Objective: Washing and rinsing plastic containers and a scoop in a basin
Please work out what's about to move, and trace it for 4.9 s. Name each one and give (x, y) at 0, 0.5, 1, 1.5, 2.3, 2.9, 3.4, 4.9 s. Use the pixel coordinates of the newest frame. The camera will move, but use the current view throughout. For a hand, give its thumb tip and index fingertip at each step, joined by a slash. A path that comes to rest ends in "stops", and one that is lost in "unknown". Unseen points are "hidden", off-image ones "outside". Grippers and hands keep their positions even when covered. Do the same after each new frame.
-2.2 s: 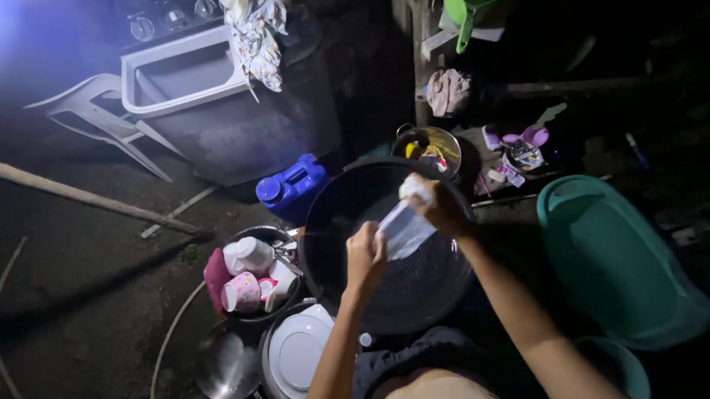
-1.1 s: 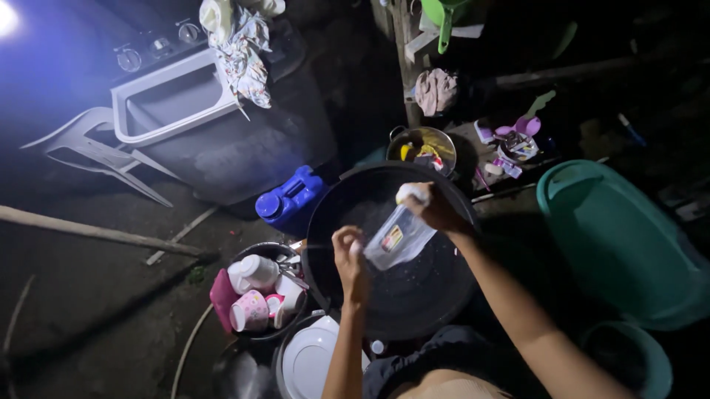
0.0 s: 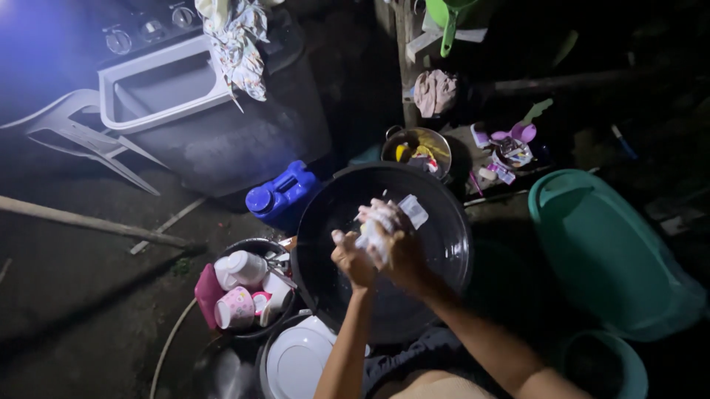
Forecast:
clear plastic container: (394, 227) (389, 238) (388, 239) (375, 222) (396, 228) (398, 240) (380, 240) (388, 230)
yellow soapy sponge: (377, 227) (409, 196) (423, 237) (395, 234) (424, 200) (435, 213) (378, 240) (371, 233)
left hand: (373, 237)/(346, 225) (338, 235)/(356, 255) (331, 231)/(350, 248) (355, 229)/(371, 240) (398, 254)/(389, 261) (385, 252)/(360, 231) (358, 249)/(337, 232) (366, 234)/(348, 209)
right hand: (361, 242)/(363, 223) (405, 197)/(395, 201) (428, 222)/(422, 214) (395, 233)/(399, 212) (428, 185)/(413, 194) (424, 212)/(433, 203) (374, 263)/(366, 218) (367, 247)/(368, 226)

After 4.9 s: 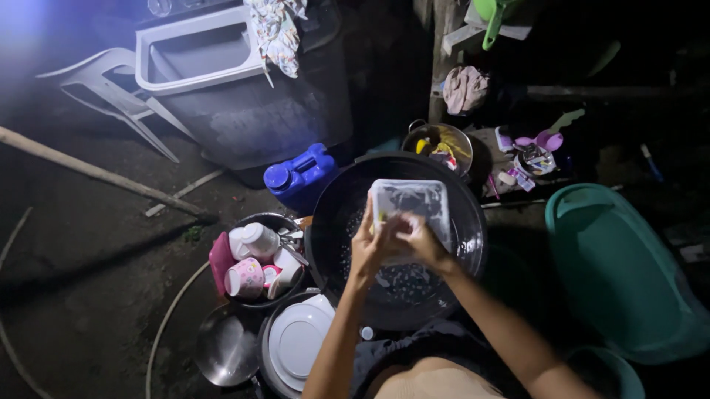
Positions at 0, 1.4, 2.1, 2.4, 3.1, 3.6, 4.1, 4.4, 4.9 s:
clear plastic container: (410, 219) (387, 205) (369, 215) (362, 220) (386, 251) (371, 226) (372, 230) (357, 223) (364, 222)
yellow soapy sponge: (390, 222) (387, 238) (376, 244) (383, 242) (371, 266) (351, 245) (352, 241) (362, 251) (373, 249)
left hand: (389, 221)/(373, 195) (353, 191)/(348, 171) (346, 232)/(322, 215) (331, 231)/(317, 220) (359, 252)/(352, 241) (340, 251)/(315, 229) (339, 233)/(319, 217) (330, 219)/(310, 196) (336, 220)/(317, 199)
right hand: (385, 235)/(389, 215) (388, 248)/(396, 243) (372, 258)/(367, 251) (387, 244)/(385, 242) (368, 269)/(364, 261) (355, 254)/(342, 249) (352, 251)/(340, 243) (367, 274)/(360, 265) (382, 263)/(375, 261)

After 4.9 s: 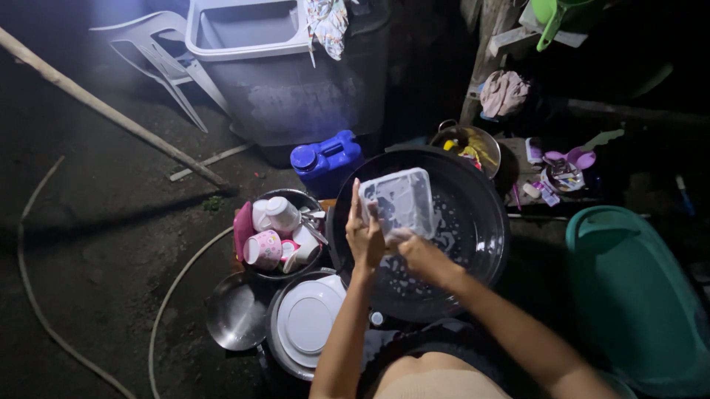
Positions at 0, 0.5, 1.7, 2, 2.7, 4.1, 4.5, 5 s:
clear plastic container: (396, 206) (398, 216) (393, 225) (398, 220) (412, 238) (410, 243) (405, 244) (386, 227)
yellow soapy sponge: (395, 237) (383, 218) (397, 216) (388, 234) (397, 234) (390, 237) (387, 226) (390, 216)
left hand: (369, 201)/(353, 178) (368, 206)/(351, 184) (367, 225)/(350, 203) (367, 221)/(349, 201) (388, 228)/(376, 209) (385, 240)/(370, 220) (383, 239)/(368, 219) (377, 234)/(363, 217)
right hand: (403, 252)/(395, 250) (398, 248)/(383, 235) (403, 225)/(402, 221) (389, 249)/(393, 248) (393, 248)/(384, 237) (385, 235)/(381, 230) (391, 230)/(397, 218) (395, 227)/(396, 217)

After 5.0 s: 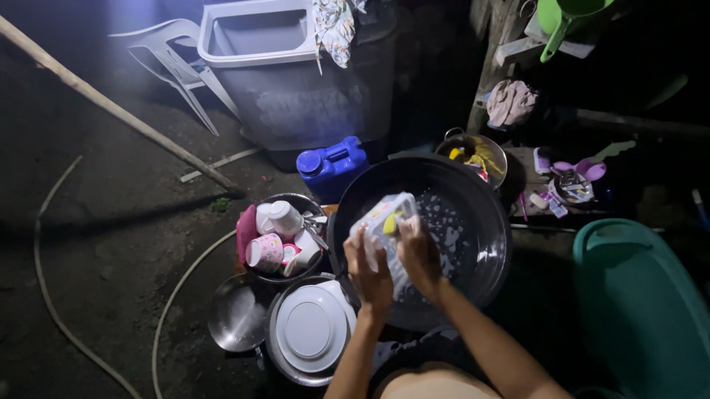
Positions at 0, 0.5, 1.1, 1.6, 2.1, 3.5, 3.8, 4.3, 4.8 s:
clear plastic container: (386, 235) (386, 213) (398, 224) (396, 225) (394, 225) (377, 209) (364, 203) (368, 218) (363, 222)
yellow soapy sponge: (393, 224) (379, 233) (365, 224) (370, 222) (363, 221) (380, 242) (364, 241) (375, 249) (368, 246)
left hand: (377, 242)/(364, 224) (353, 222)/(337, 204) (360, 228)/(349, 213) (355, 225)/(341, 209) (353, 222)/(353, 200) (368, 204)/(334, 171) (369, 234)/(341, 230) (357, 239)/(352, 239) (340, 243)/(339, 241)
right hand: (398, 235)/(399, 225) (374, 256)/(375, 237) (361, 232)/(363, 219) (357, 233)/(355, 220) (372, 233)/(352, 216) (385, 250)/(380, 240) (367, 263)/(362, 230) (366, 272)/(358, 260) (378, 260)/(368, 250)

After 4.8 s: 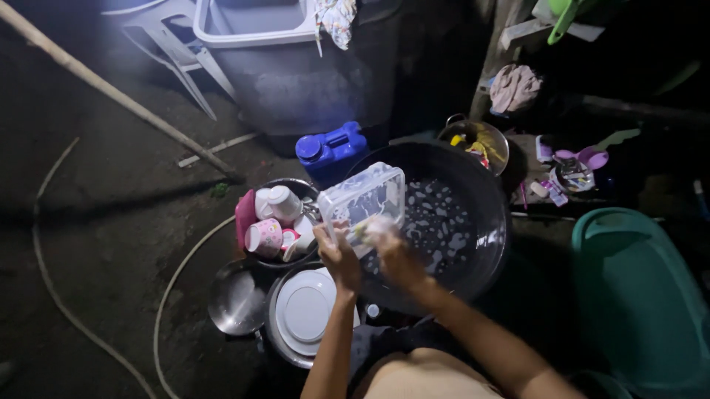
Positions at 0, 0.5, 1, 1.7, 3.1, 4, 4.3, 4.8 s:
clear plastic container: (363, 206) (368, 209) (359, 202) (365, 208) (392, 223) (372, 201) (377, 197) (384, 209)
yellow soapy sponge: (367, 231) (375, 233) (353, 238) (369, 236) (368, 219) (382, 210) (364, 219) (361, 207)
left hand: (339, 227)/(338, 225) (344, 230)/(336, 216) (360, 231)/(356, 228) (350, 231)/(345, 230) (364, 223)/(350, 200) (358, 217)/(338, 191) (355, 216)/(332, 193) (355, 221)/(341, 196)
right hand: (377, 245)/(367, 235) (392, 249)/(377, 234) (367, 260)/(359, 239) (379, 250)/(367, 243) (375, 239)/(369, 232) (381, 223)/(389, 218) (369, 238)/(371, 228) (368, 226)/(363, 219)

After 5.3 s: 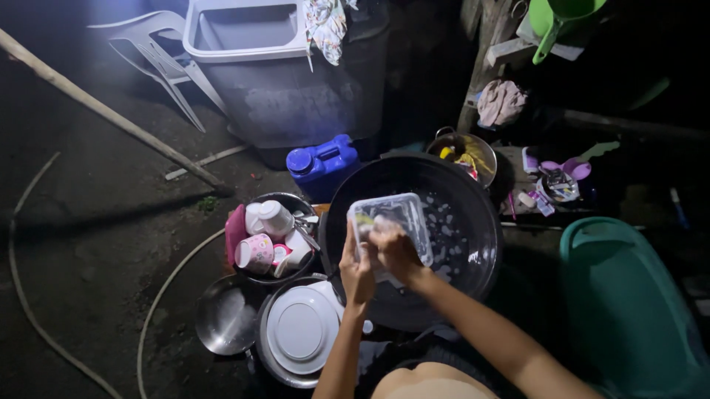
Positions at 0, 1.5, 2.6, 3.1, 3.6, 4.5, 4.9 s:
clear plastic container: (390, 234) (358, 233) (354, 218) (380, 230) (360, 217) (351, 216) (361, 226)
yellow soapy sponge: (367, 222) (362, 207) (360, 250) (357, 207) (364, 185) (356, 213) (355, 251)
left hand: (363, 240)/(349, 216) (344, 253)/(324, 225) (339, 232)/(326, 206) (357, 239)/(342, 214) (347, 243)/(334, 210) (335, 244)/(320, 213) (337, 219)/(325, 214)
right hand: (368, 242)/(374, 245) (363, 225)/(364, 214) (361, 249)/(367, 253) (362, 233)/(362, 204) (363, 189)/(369, 191) (360, 228)/(363, 218) (361, 268)/(356, 245)

